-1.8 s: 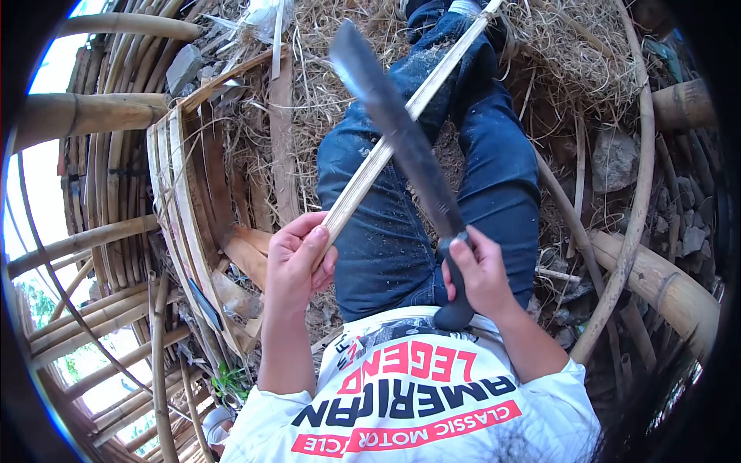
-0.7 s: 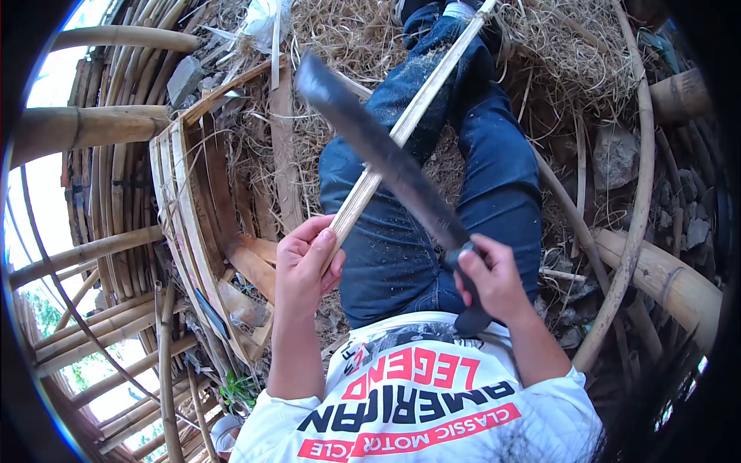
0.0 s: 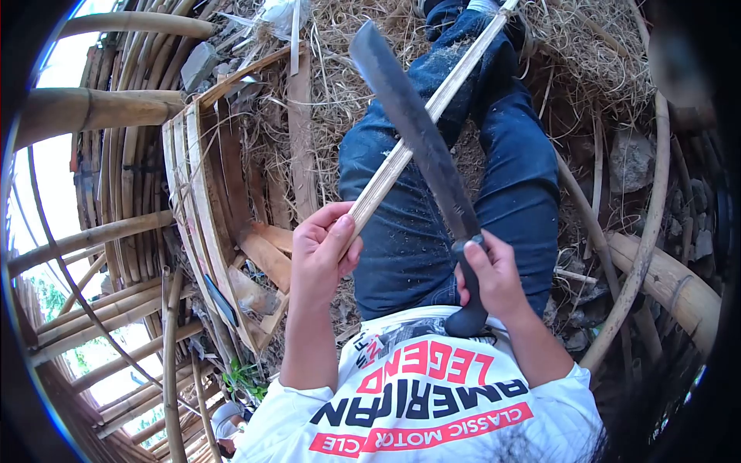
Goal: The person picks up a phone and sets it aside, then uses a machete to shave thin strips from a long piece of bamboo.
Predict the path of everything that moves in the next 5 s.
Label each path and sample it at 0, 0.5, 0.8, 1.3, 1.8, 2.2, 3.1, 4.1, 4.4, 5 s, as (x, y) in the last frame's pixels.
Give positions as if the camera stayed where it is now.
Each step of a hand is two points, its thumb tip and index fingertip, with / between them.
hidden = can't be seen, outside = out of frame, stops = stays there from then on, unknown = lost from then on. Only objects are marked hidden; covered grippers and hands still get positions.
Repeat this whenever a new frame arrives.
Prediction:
machete with black handle: (432, 160) (427, 166) (419, 177) (424, 167) (379, 162) (376, 206) (454, 135) (493, 54) (495, 46) (471, 86)
long thin bamboo strip: (419, 125) (415, 127) (414, 126) (413, 128) (462, 159) (463, 183) (459, 207) (456, 202) (459, 205) (454, 183)
left hand: (347, 209)/(360, 201) (341, 210)/(356, 204) (343, 206)/(358, 200) (342, 202)/(356, 195) (416, 257)/(408, 268) (416, 277)/(409, 274) (412, 305)/(409, 291) (396, 339)/(394, 323) (398, 346)/(395, 334) (379, 330)/(376, 323)
right hand: (466, 239)/(460, 257) (464, 246)/(459, 260) (462, 253)/(455, 267) (459, 249)/(454, 260) (473, 244)/(484, 218) (466, 258)/(482, 243) (532, 186)/(545, 181) (563, 107)/(571, 103) (563, 97)/(572, 90) (547, 117)/(557, 111)

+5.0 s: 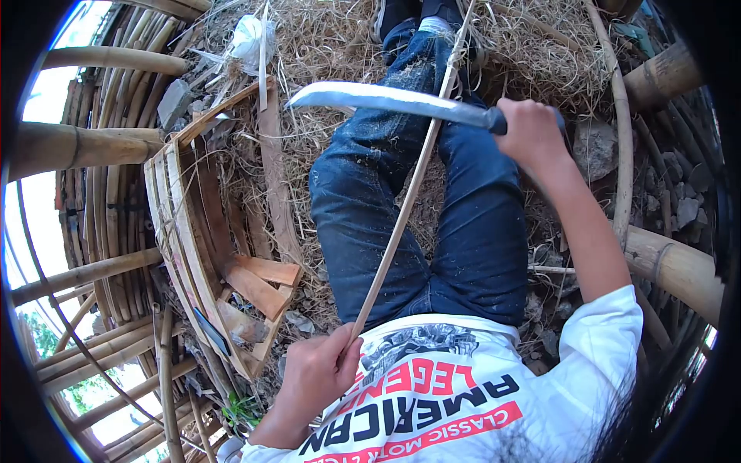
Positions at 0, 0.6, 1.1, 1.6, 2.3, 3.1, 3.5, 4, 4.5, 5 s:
machete with black handle: (423, 105) (443, 87) (441, 74) (447, 66) (439, 72) (437, 115) (350, 217) (393, 179) (342, 219) (392, 197)
long thin bamboo strip: (411, 197) (417, 190) (418, 196) (416, 194) (415, 193) (409, 185) (361, 191) (288, 246) (367, 222) (373, 222)
left hand: (358, 338)/(354, 333) (357, 340)/(355, 322) (359, 347)/(359, 327) (355, 352)/(355, 334) (356, 344)/(355, 329) (360, 320)/(350, 324) (314, 302)/(304, 309) (275, 324)/(257, 325) (355, 320)/(346, 318) (353, 312)/(350, 313)
right hand: (497, 123)/(507, 115) (512, 116)/(517, 106) (517, 122)/(524, 117) (511, 123)/(520, 118) (503, 122)/(515, 114) (474, 193)/(487, 190) (421, 279)/(436, 270) (435, 269)/(453, 264) (404, 302)/(424, 299) (470, 246)/(483, 237)

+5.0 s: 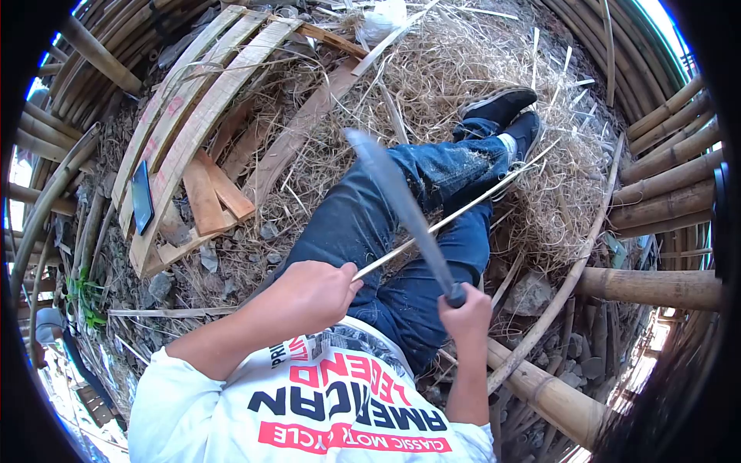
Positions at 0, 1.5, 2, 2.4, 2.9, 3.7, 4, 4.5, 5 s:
machete with black handle: (415, 222) (422, 214) (517, 196) (452, 189) (391, 197) (363, 220) (419, 199) (401, 213) (435, 195)
long thin bamboo strip: (431, 230) (459, 241) (470, 243) (466, 226) (445, 198) (463, 207) (473, 208) (479, 210) (474, 194)
left hand: (360, 282)/(344, 282) (371, 320)/(364, 310) (380, 323)/(373, 313) (391, 288)/(382, 285) (357, 259)/(342, 251) (351, 281)/(356, 248) (354, 289)/(345, 269) (364, 291)/(356, 273) (366, 268)/(350, 262)
right hand: (444, 292)/(455, 292) (464, 269)/(474, 273) (507, 249)/(506, 253) (462, 258)/(468, 258) (417, 274)/(428, 265) (393, 285)/(408, 280) (429, 263)/(439, 274) (416, 280)/(419, 286) (442, 252)/(445, 264)

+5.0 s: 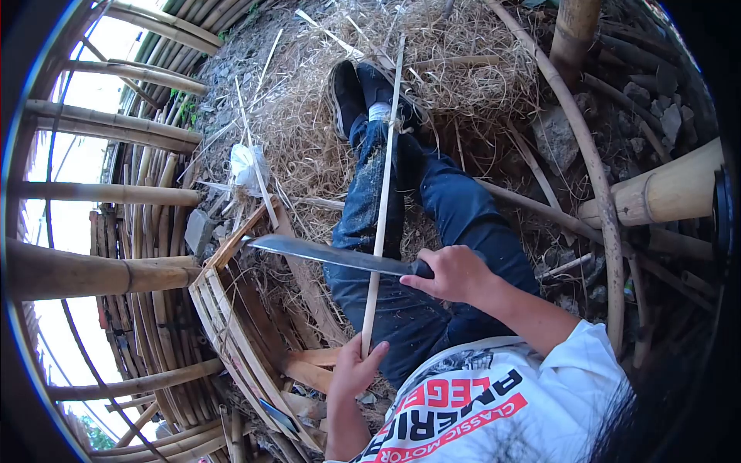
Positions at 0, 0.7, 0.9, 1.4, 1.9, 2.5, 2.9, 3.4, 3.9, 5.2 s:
machete with black handle: (353, 259) (354, 286) (363, 238) (364, 233) (389, 145) (388, 151) (358, 266) (353, 307) (362, 212) (368, 316)
long thin bamboo strip: (384, 203) (391, 193) (390, 194) (390, 197) (393, 211) (396, 213) (395, 204) (393, 208) (392, 204) (388, 201)
left hand: (384, 339)/(374, 346) (388, 331)/(384, 346) (384, 334)/(385, 347) (387, 336)/(385, 347) (392, 346)/(391, 358) (395, 346)/(396, 361) (394, 340)/(401, 356) (399, 338)/(399, 343) (411, 354)/(393, 352) (393, 347)/(386, 353)
right hand: (403, 279)/(431, 268) (394, 291)/(423, 271) (406, 247)/(433, 234) (410, 236)/(438, 218) (423, 152)/(446, 143) (417, 165)/(443, 156) (404, 275)/(433, 254) (400, 308)/(424, 282) (403, 224)/(434, 214) (434, 293)/(436, 277)

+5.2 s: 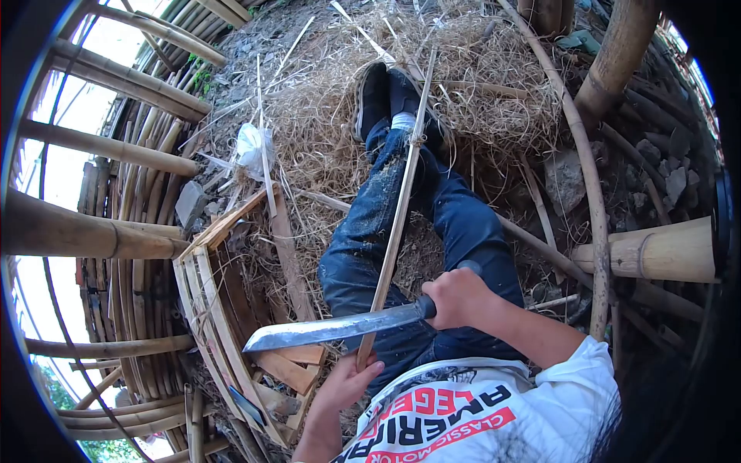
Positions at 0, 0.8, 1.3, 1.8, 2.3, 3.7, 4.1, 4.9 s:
machete with black handle: (361, 324) (385, 264) (407, 210) (421, 148) (403, 199) (415, 152) (399, 200) (413, 157)
left hand: (384, 358)/(375, 363) (382, 355)/(375, 353) (387, 360)/(376, 360) (391, 362)/(381, 365) (376, 340)/(388, 352) (382, 357)/(383, 368) (381, 346)/(386, 363) (380, 354)/(376, 365)
right hand: (431, 311)/(434, 296) (452, 269)/(462, 252) (468, 221)/(479, 214) (473, 178)/(483, 174) (447, 238)/(458, 230) (468, 180)/(475, 171) (447, 234)/(457, 225) (471, 181)/(475, 172)

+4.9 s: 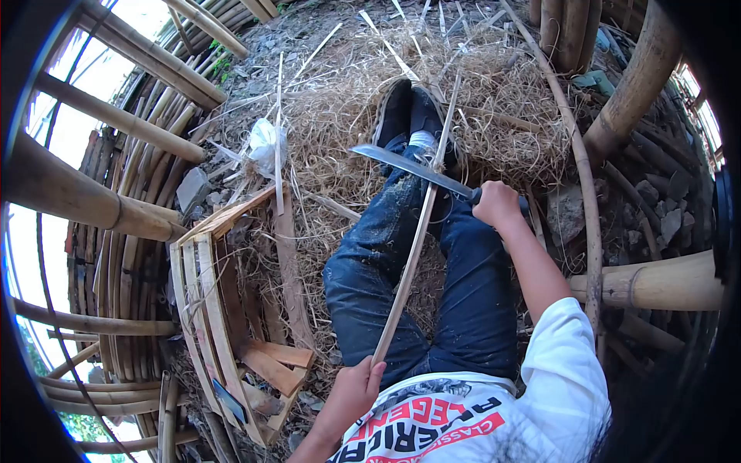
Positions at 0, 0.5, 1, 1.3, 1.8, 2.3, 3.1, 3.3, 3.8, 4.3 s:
machete with black handle: (428, 175) (421, 198) (452, 175) (452, 213) (386, 283) (430, 182) (398, 229) (421, 189) (413, 199) (392, 251)
long thin bamboo strip: (420, 231) (417, 234) (410, 235) (410, 235) (417, 232) (412, 232) (419, 247) stops
left hand: (382, 360)/(375, 371) (381, 360)/(378, 369) (363, 365)/(354, 370) (371, 353)/(361, 359) (379, 355)/(374, 371) (369, 372)/(364, 387) (382, 376)/(380, 391) (381, 377)/(377, 393) (380, 384)/(377, 397) (378, 376)/(379, 392)
right hand: (481, 204)/(486, 196) (456, 241)/(468, 235) (492, 223)/(501, 219) (486, 264)/(496, 259) (450, 313)/(459, 302) (477, 225)/(483, 219) (463, 246)/(468, 238) (476, 216)/(483, 210) (472, 221)/(479, 214) (457, 254)/(462, 241)

